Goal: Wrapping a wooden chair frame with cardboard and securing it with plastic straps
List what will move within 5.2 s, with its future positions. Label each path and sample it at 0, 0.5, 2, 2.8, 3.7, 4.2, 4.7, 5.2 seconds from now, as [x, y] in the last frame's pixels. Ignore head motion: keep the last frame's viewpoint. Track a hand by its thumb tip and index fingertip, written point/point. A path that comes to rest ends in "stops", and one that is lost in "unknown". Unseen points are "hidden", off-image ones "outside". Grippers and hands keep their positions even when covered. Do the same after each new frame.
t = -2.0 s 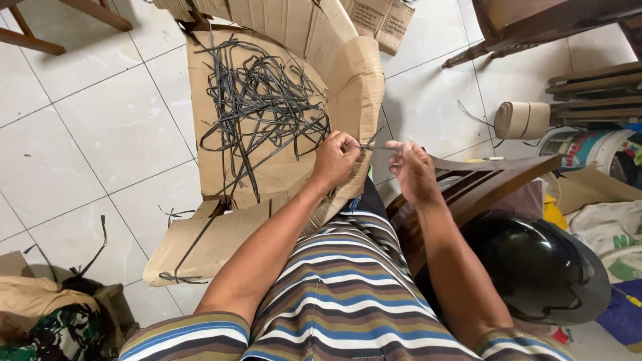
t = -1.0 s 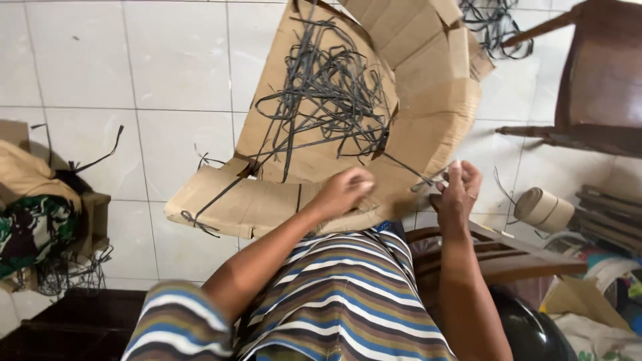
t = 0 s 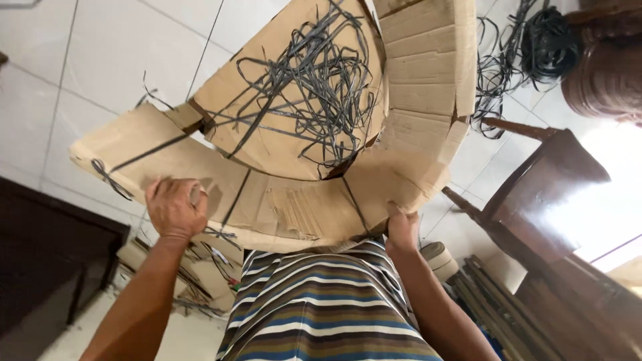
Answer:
cardboard-wrapped wooden chair: [311, 140] [310, 141] [286, 146] [293, 137] [302, 114] stops
black plastic strap: hidden hidden [317, 134] [303, 54] [270, 164] [295, 179] [329, 140] [367, 147]
left hand: [199, 190]/[197, 186] [206, 198]/[204, 193] [175, 183]/[155, 193] [175, 185]/[151, 196] [241, 154]/[269, 163] [292, 189]/[298, 191] [142, 136]/[153, 155] [143, 125]/[153, 138]
right hand: [388, 203]/[393, 203] [397, 198]/[405, 194] [317, 145]/[318, 137] [372, 81]/[345, 85] [296, 169]/[291, 159] [309, 146]/[295, 155] [554, 128]/[520, 127] [602, 150]/[596, 141]

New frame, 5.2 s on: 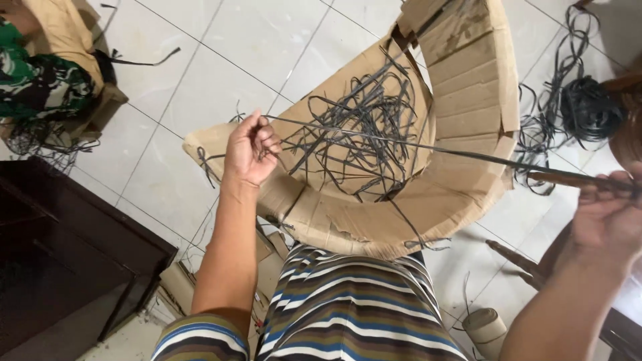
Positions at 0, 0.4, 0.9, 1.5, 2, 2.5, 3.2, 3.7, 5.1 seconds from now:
black plastic strap: [436, 149] [405, 152] [418, 162] [427, 166] [409, 168] [426, 203] [403, 189] [391, 186] [402, 213]
left hand: [256, 108]/[261, 119] [280, 124]/[291, 128] [328, 158]/[335, 161] [351, 175]/[344, 181] [300, 124]/[297, 134] [342, 134]/[336, 142] [362, 149]/[358, 159] [361, 128]/[357, 141] [404, 172]/[401, 182]
right hand: outside/[638, 168] [460, 162]/[490, 145] [328, 183]/[327, 175] [349, 181]/[352, 182] [520, 206]/[510, 216] [551, 279]/[545, 280] [441, 226]/[432, 233] [429, 243]/[421, 251] [426, 240]/[417, 243]

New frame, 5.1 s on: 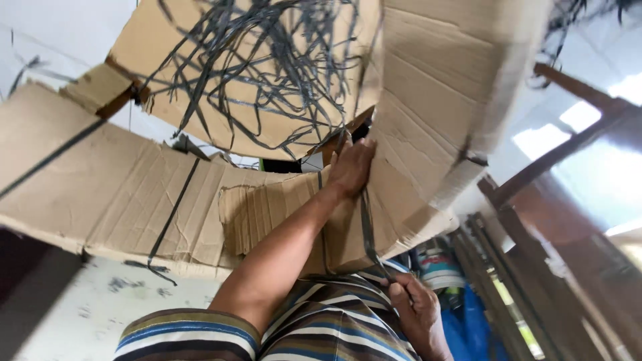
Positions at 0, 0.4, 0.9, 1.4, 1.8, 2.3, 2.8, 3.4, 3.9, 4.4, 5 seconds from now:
black plastic strap: [367, 226] [352, 264] [381, 175] [380, 169] [374, 166] [438, 198] [438, 208] [421, 181] [446, 187] [492, 206] [465, 197]
left hand: [371, 146]/[373, 145] [352, 126]/[382, 147] [383, 163]/[388, 173] [381, 172]/[380, 167] [393, 173]/[388, 160] [405, 234]/[427, 182] [425, 194]/[439, 184] [393, 170]/[387, 169] [481, 229]/[477, 232] [499, 224]/[494, 223] [442, 194]/[443, 184]
right hand: [394, 288]/[384, 285] [397, 278]/[377, 284] [387, 185]/[395, 167] [381, 171]/[372, 175] [390, 186]/[383, 175] [433, 213]/[423, 219] [444, 224]/[437, 229] [470, 225]/[467, 231] [457, 217]/[449, 225] [459, 221]/[464, 231] [470, 206]/[456, 211]

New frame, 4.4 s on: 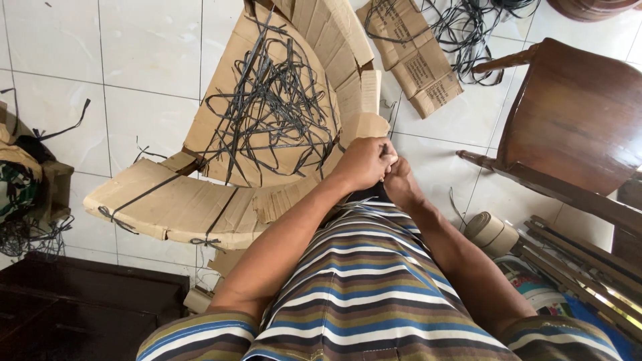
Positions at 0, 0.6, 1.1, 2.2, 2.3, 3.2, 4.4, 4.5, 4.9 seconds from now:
black plastic strap: [383, 152] [377, 162] [373, 147] [375, 162] [370, 162] [372, 158] [367, 145] [366, 152] [365, 152]
left hand: [392, 160]/[390, 162] [367, 170]/[365, 163] [371, 157]/[369, 156] [371, 166]/[373, 167] [369, 167]/[373, 169] [372, 158]/[364, 168] [365, 152]/[356, 162] stops
right hand: [379, 178]/[379, 179] [377, 162]/[371, 170] [397, 167]/[393, 177] [374, 174]/[377, 180] [370, 174]/[374, 178] [377, 168]/[378, 175] [384, 168]/[382, 158] [374, 171]/[377, 144] [365, 171]/[372, 144]

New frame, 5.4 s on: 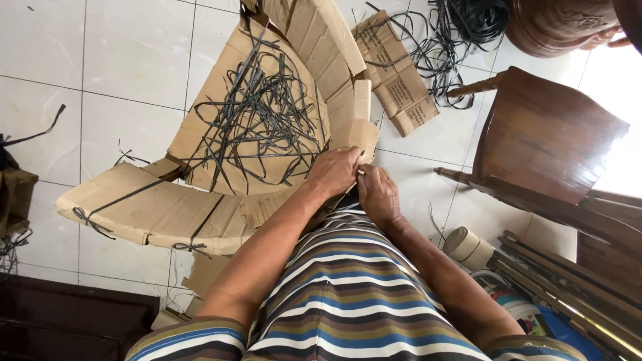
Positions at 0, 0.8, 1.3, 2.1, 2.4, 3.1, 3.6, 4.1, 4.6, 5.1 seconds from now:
left hand: [359, 160]/[352, 165] [354, 169]/[354, 150] [354, 180]/[348, 179] [343, 177]/[334, 183] [335, 172]/[329, 181] [342, 174]/[334, 187] [352, 169]/[349, 181] [359, 183]/[358, 176] [361, 176]/[354, 176] [361, 175]/[359, 172]
right hand: [358, 177]/[360, 168] [360, 176]/[356, 176] [360, 175]/[356, 174] [367, 176]/[367, 180] [372, 174]/[374, 178] [369, 181]/[369, 185] [377, 185]/[375, 188] [376, 181]/[375, 185] [366, 166]/[359, 160] [368, 172]/[361, 162]

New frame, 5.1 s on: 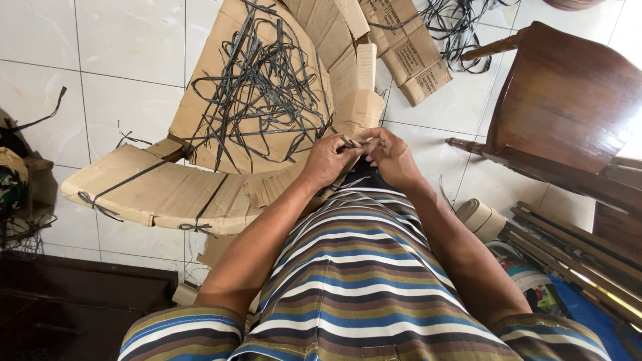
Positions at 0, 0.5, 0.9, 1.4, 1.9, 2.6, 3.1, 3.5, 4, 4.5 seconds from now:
left hand: [362, 154]/[360, 151] [350, 146]/[349, 134] [353, 147]/[350, 138] [349, 145]/[345, 137] [337, 124]/[332, 117] [339, 142]/[339, 137] [348, 145]/[348, 140] stops
right hand: [370, 149]/[363, 139] [373, 147]/[367, 151] [377, 161]/[372, 168] [376, 157]/[375, 164] [370, 156]/[367, 162] [375, 155]/[373, 159] [381, 142]/[377, 135] [356, 141]/[355, 135] [369, 146]/[372, 147] [365, 149]/[373, 138]

